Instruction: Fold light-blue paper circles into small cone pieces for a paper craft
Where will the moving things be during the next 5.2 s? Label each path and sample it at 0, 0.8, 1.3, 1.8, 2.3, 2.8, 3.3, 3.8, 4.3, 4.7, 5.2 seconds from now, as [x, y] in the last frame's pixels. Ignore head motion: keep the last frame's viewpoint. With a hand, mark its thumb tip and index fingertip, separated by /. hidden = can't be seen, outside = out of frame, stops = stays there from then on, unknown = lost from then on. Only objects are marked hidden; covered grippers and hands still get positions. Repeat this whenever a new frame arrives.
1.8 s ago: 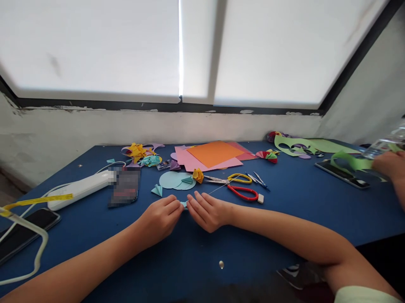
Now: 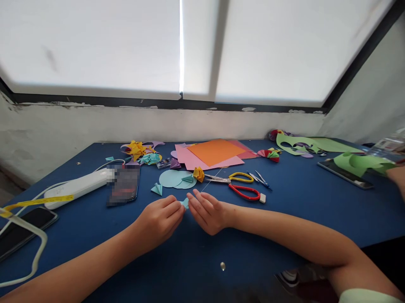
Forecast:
thin pale wire: [210, 181] [225, 193] [224, 194] [223, 194] [223, 192] [221, 193] [227, 194] [220, 192] [225, 197] [223, 195] [227, 195]

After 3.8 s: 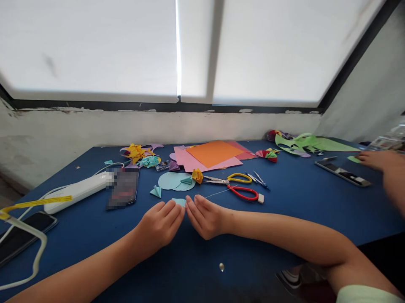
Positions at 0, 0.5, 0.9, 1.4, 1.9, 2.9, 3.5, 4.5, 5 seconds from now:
thin pale wire: [218, 194] [223, 198] [221, 196] [225, 196] [227, 199] [219, 191] [219, 194] [223, 193] [221, 196]

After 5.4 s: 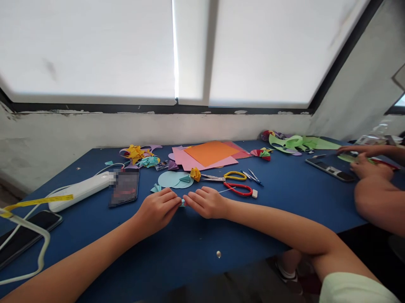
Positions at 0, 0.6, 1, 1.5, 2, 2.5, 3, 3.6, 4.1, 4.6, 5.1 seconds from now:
thin pale wire: [227, 189] [227, 188] [220, 186] [222, 189] [216, 187] [213, 186] [214, 189] [215, 191] [216, 192] [227, 198] [225, 196]
right hand: [189, 203]/[185, 198] [191, 207]/[187, 202] [190, 206]/[187, 202] [191, 208]/[186, 202] [190, 208]/[186, 203] [189, 209]/[185, 202] [188, 209]/[185, 202] [189, 209]/[186, 203] [188, 212]/[185, 205] stops

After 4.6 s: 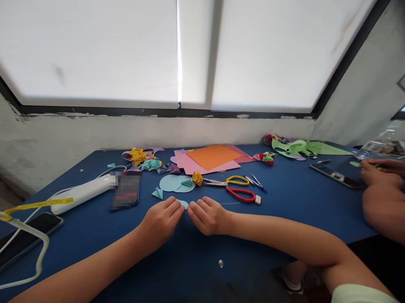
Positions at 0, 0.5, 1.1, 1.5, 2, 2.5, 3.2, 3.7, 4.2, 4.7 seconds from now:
thin pale wire: [230, 204] [228, 202] [221, 199] [215, 196] [224, 202] [222, 198] [220, 196] [217, 194] [217, 197] [219, 199]
left hand: [181, 211]/[185, 212] [182, 212]/[186, 214] [182, 215]/[180, 223] [181, 214]/[182, 220] [183, 214]/[187, 213] stops

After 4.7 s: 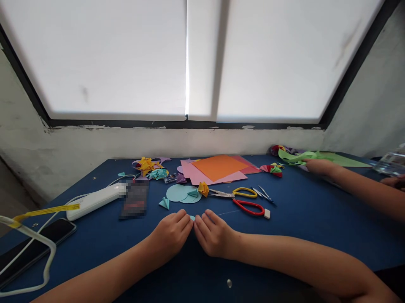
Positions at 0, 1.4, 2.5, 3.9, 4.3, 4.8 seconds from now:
thin pale wire: [227, 212] [223, 204] [225, 202] [233, 215] [231, 214] [228, 210]
right hand: [198, 231]/[194, 226] [199, 229]/[193, 223] [200, 223]/[197, 221] [200, 228]/[194, 220] stops

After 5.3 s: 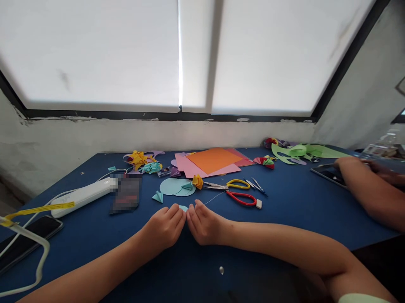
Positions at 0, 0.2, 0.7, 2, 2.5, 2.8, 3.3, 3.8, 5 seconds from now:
thin pale wire: [214, 198] [218, 202] [221, 199] [225, 204] [225, 204] [215, 196] [228, 201] [230, 205] [220, 199]

